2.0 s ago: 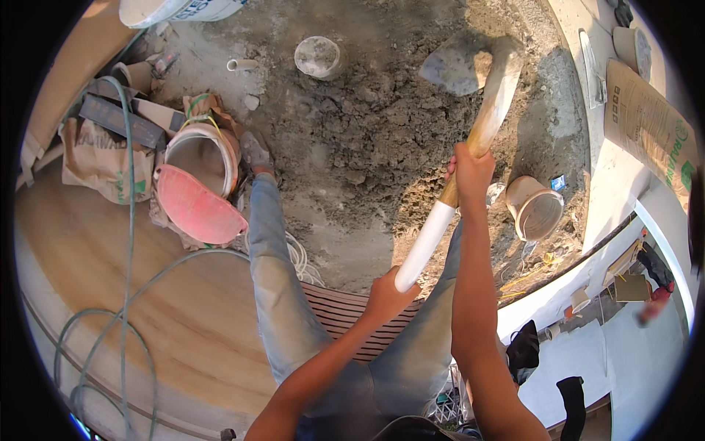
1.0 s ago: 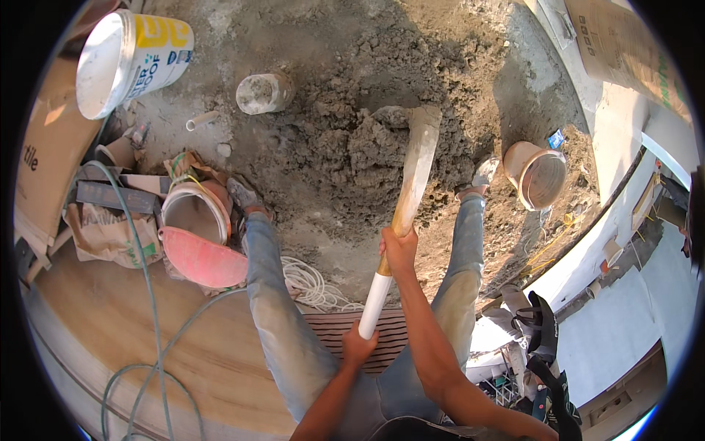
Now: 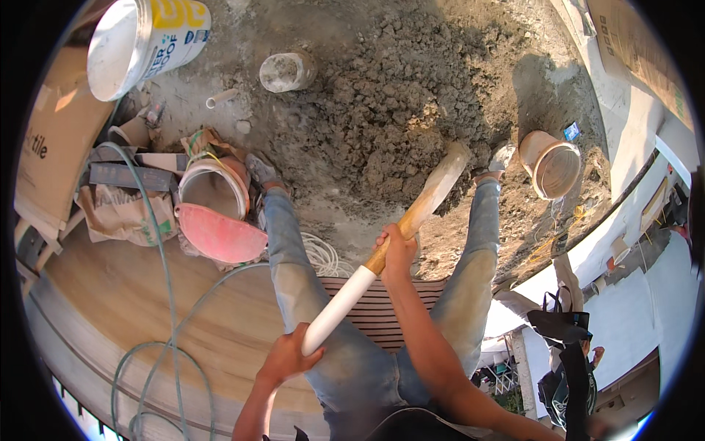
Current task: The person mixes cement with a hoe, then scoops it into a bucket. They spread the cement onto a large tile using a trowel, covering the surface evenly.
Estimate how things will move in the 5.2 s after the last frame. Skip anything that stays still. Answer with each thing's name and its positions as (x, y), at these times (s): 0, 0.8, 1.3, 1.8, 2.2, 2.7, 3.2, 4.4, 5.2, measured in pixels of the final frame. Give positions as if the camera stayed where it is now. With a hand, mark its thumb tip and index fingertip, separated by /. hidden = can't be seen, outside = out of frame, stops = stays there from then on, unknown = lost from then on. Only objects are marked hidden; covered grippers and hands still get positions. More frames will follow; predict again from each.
hoe with wooden and white handle: (399, 234) (407, 192) (479, 99) (416, 119) (409, 96) stops
left hand: (323, 347)/(308, 329) (382, 322)/(370, 320) (424, 256)/(406, 251) (405, 266)/(383, 236) (278, 374)/(280, 307) outside outside outside (612, 420)/(610, 422)
right hand: (386, 224)/(390, 227) (389, 200)/(394, 200) (463, 95)/(470, 100) (501, 290)/(505, 270) outside outside (499, 433)/(500, 430) (549, 404)/(549, 401) (529, 336)/(527, 333)

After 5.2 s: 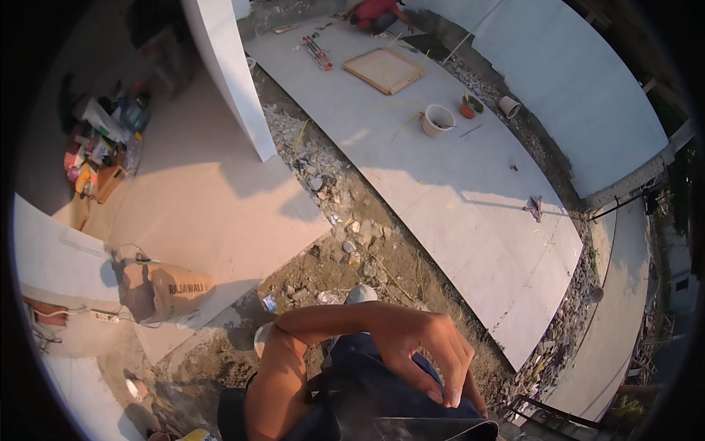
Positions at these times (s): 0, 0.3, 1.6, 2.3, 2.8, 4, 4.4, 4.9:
left hand: (428, 409)/(443, 410) (391, 244)/(403, 242) (367, 101)/(368, 103) (367, 65)/(367, 69) (381, 64)/(383, 64) (381, 92)/(380, 96) stops
right hand: (445, 358)/(443, 358) (448, 306)/(445, 305) (447, 118)/(446, 121) (430, 81)/(430, 88) (408, 78)/(407, 80) (404, 83)/(406, 87) (466, 102)/(465, 107) (460, 104)/(459, 104)

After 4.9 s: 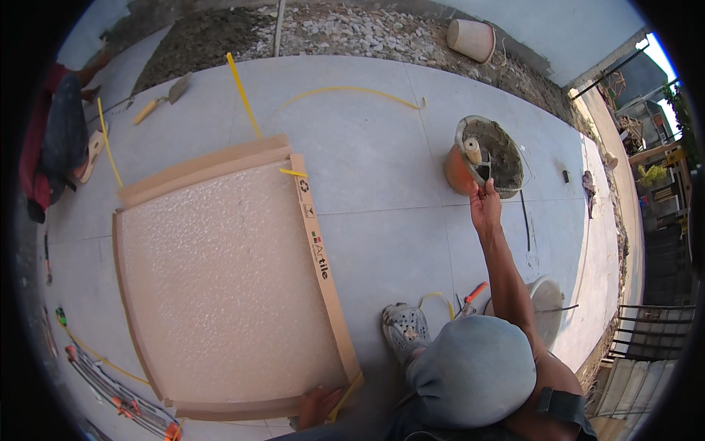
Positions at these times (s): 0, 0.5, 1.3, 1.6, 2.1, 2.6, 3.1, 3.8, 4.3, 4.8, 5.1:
orange bucket of cement: (484, 159) (437, 191) (423, 237) (425, 236) (416, 236) (415, 233) (422, 228) (417, 229) stops
cement trowel with wooden handle: (477, 155) (477, 155) (449, 239) (474, 226) (484, 187) (453, 187) (456, 229) (425, 242) (425, 259) (457, 250) (480, 212)
left hand: (322, 386)/(328, 385) (317, 386)/(327, 387) (373, 205)/(365, 205) (389, 201)/(383, 193) (398, 200)/(385, 191) (395, 203)/(387, 192) (383, 204)/(382, 193) (374, 227)/(371, 210) (375, 226)/(372, 209) (379, 221)/(374, 208) (394, 209)/(380, 198)
right hand: (495, 177)/(486, 175) (471, 226)/(462, 230) (447, 249)/(470, 241) (467, 252)/(476, 249) (467, 204)/(480, 208) (446, 203)/(451, 198) (449, 237)/(452, 243) (413, 246)/(420, 251) (461, 277)/(438, 252) (483, 261)/(467, 240) (488, 227)/(484, 212)

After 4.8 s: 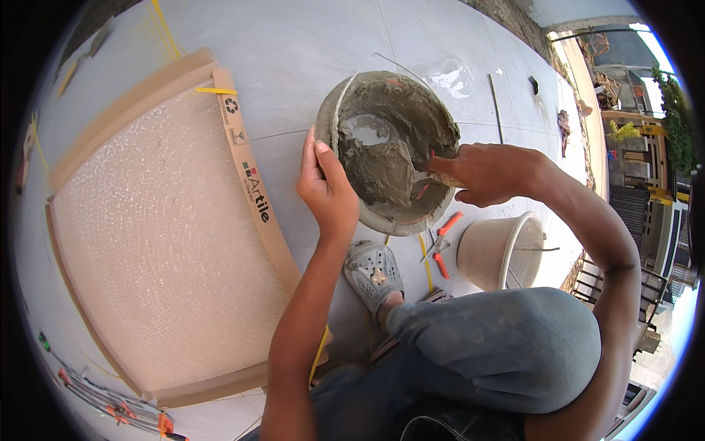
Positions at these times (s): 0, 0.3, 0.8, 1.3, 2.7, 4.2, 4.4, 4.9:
orange bucket of cement: (387, 152) (391, 153) (384, 155) (379, 158) (371, 168) (389, 158) stops
cement trowel with wooden handle: (424, 176) (445, 136) (416, 95) (444, 113) (452, 163) (434, 218) (433, 214) (443, 193)
left hand: (325, 142)/(318, 126) (346, 125)/(327, 113) (345, 125)/(334, 110) (345, 124)/(334, 111) (349, 133)/(328, 118) (337, 157)/(318, 139) (339, 156)/(321, 137) (344, 157)/(323, 139)
right hand: (464, 193)/(442, 165) (470, 151)/(464, 133) (443, 107)/(445, 95) (450, 131)/(467, 119) (448, 167)/(465, 165) (427, 218)/(434, 225) (428, 217)/(438, 227) (448, 207)/(464, 217)

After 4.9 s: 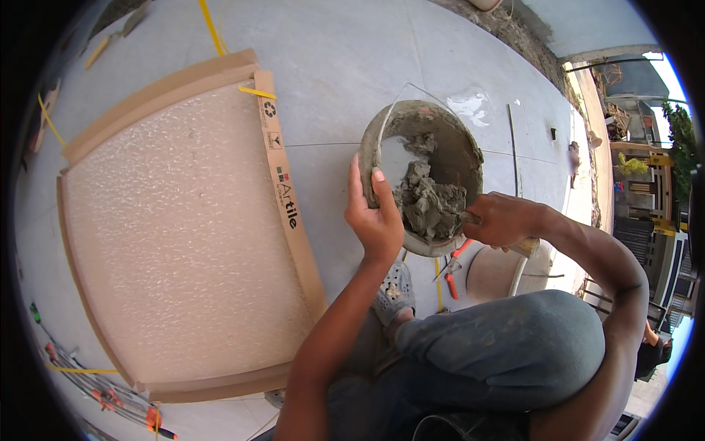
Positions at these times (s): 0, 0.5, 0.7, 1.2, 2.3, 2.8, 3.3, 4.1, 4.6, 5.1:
cement trowel with wooden handle: (464, 215) (469, 159) (453, 160) (444, 171) (451, 203) (471, 158) (436, 139) (455, 191) (464, 201) (457, 225)
left hand: (378, 173)/(358, 153) (375, 171)/(355, 152) (378, 168)/(355, 149) (378, 168)/(355, 148) (377, 166)/(359, 147) (377, 164)/(359, 145) (380, 163)/(362, 143) (383, 156)/(366, 142) (379, 129)/(368, 122) (377, 130)/(367, 124)
right hand: (468, 227)/(480, 238) (487, 178)/(490, 173) (473, 174)/(476, 170) (460, 189)/(466, 183) (454, 217)/(458, 222) (500, 173)/(498, 166) (464, 148)/(463, 145) (471, 213)/(473, 201) (488, 242)/(489, 231) (458, 257)/(465, 240)

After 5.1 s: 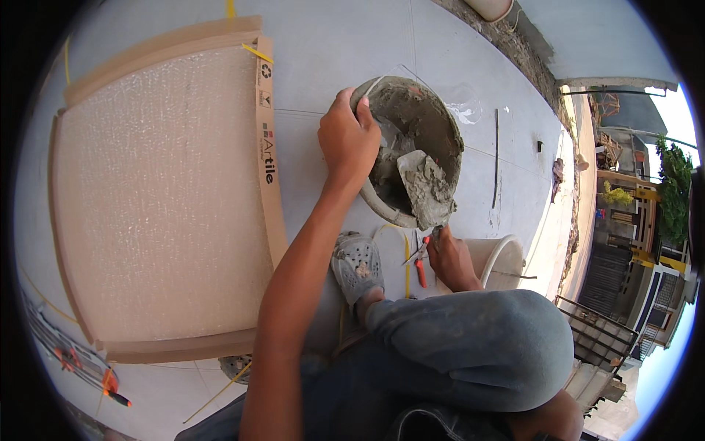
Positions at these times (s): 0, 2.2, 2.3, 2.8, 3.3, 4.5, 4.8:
cement trowel with wooden handle: (433, 209) (433, 220) (439, 245) (477, 212) (440, 226) (453, 203) (455, 245)
right hand: (430, 242)/(439, 225) (455, 240)/(444, 271) (456, 262)/(447, 292) (441, 240)/(453, 231) (416, 244)/(420, 254) (422, 232)/(423, 235) (423, 272)/(427, 276)

